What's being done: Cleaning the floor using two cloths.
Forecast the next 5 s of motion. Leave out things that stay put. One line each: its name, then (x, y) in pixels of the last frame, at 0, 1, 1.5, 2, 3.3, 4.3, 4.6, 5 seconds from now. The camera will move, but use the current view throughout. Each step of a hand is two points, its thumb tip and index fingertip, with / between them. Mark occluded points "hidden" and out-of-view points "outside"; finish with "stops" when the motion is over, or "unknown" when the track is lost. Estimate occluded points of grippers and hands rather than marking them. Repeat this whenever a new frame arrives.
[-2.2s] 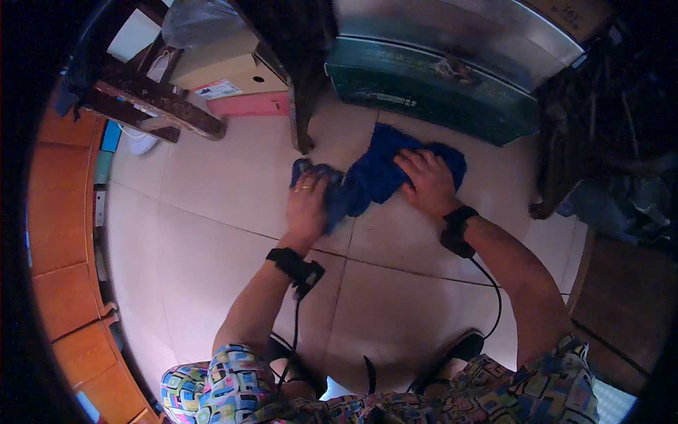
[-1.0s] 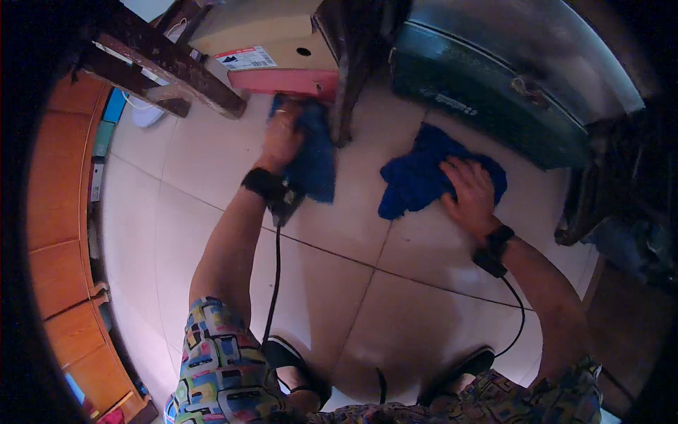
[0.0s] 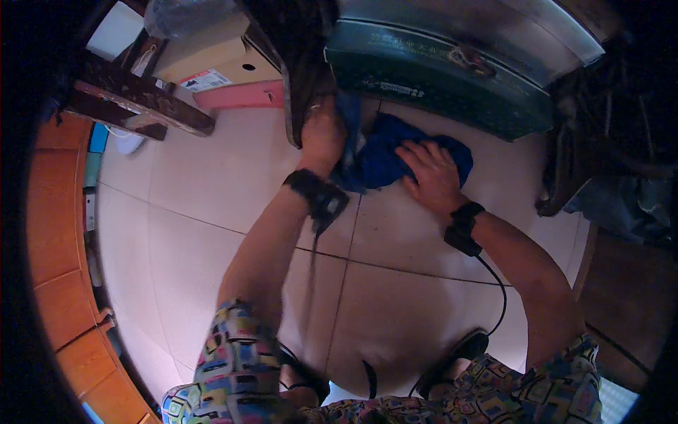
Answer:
dark blue cloth: (400, 155) (317, 223) (449, 176) (306, 216) (544, 248) (524, 233) (522, 212) (536, 297)
faded lighter blue cloth: (347, 132) (249, 229) (255, 241) (259, 244) (256, 235) (243, 232) (251, 233) (263, 232)
left hand: (332, 114)/(332, 93) (239, 206)/(248, 181) (247, 224)/(252, 196) (251, 223)/(258, 200) (250, 208)/(252, 186) (243, 209)/(243, 187) (248, 209)/(247, 187) (262, 209)/(262, 188)
right hand: (408, 174)/(398, 148) (325, 228)/(310, 203) (427, 189)/(451, 170) (321, 225)/(314, 194) (538, 255)/(555, 242) (523, 251)/(538, 231) (520, 226)/(535, 210) (535, 296)/(551, 287)

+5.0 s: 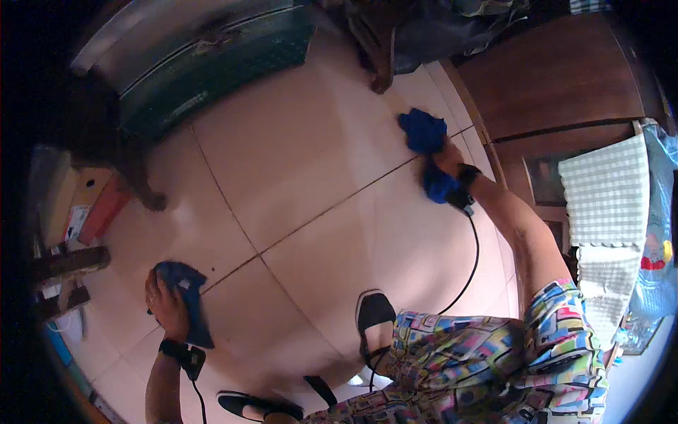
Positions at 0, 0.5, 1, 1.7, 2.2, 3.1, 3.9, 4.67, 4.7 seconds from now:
dark blue cloth: (430, 148) (215, 211) (404, 152) (207, 218) (209, 215) (227, 195) (274, 168) (266, 170) (267, 170)
faded lighter blue cloth: (186, 298) (186, 290) (179, 293) (132, 262) (132, 243) (155, 269) (159, 259) (229, 246) (254, 256)
left hand: (172, 283)/(158, 268) (169, 273)/(153, 257) (185, 303)/(171, 280) (129, 268)/(117, 255) (132, 246)/(118, 235) (151, 274)/(142, 257) (155, 261)/(147, 245) (235, 273)/(232, 259) (256, 278)/(257, 264)
right hand: (428, 148)/(436, 130) (215, 224)/(201, 205) (389, 150)/(406, 133) (225, 219)/(210, 190) (231, 215)/(212, 187) (232, 182)/(232, 156) (282, 164)/(288, 137) (278, 163)/(283, 135) (276, 163)/(281, 136)

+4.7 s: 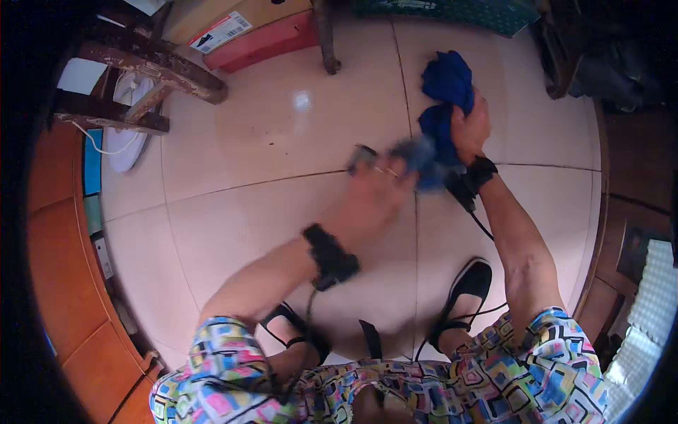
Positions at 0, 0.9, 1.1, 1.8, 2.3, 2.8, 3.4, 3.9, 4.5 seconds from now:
dark blue cloth: (445, 103) (445, 105) (442, 104) (443, 100) (439, 97) (436, 93) (437, 94) (429, 91) (410, 65)
faded lighter blue cloth: (408, 161) (340, 233) (295, 150) (264, 99) (241, 146) (233, 141) (243, 157) (313, 91) (265, 139)
left hand: (396, 183)/(407, 170) (322, 252)/(336, 247) (278, 170)/(289, 152) (254, 112)/(255, 92) (234, 147)/(226, 137) (203, 119)/(204, 121) (250, 167)/(237, 137) (314, 90)/(303, 61) (265, 140)/(240, 120)
right hand: (456, 102)/(471, 82) (461, 104)/(478, 83) (460, 100)/(477, 79) (462, 103)/(476, 82) (460, 98)/(474, 77) (454, 95)/(471, 74) (454, 93)/(473, 73) (444, 95)/(460, 73) (347, 102)/(350, 79)

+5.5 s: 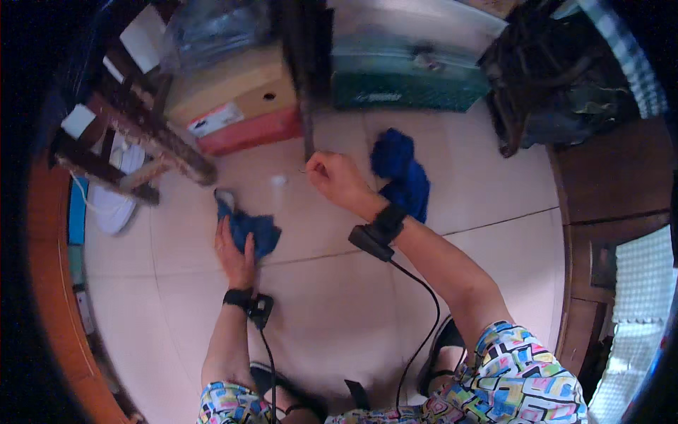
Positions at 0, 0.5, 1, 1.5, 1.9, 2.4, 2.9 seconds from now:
dark blue cloth: (400, 173) (400, 173) (400, 173) (383, 197) (394, 186) stops
faded lighter blue cloth: (249, 228) (242, 227) (241, 229) (244, 224) (268, 217) (290, 183) (272, 173)
left hand: (248, 230)/(226, 213) (241, 230)/(221, 214) (240, 232)/(219, 216) (244, 224)/(224, 207) (266, 221)/(256, 203) (282, 177)/(282, 158) (264, 162)/(268, 142)
right hand: (311, 168)/(310, 166) (416, 62)/(415, 60) (418, 61)/(420, 57) (383, 152)/(383, 133) (393, 171)/(395, 148) stops

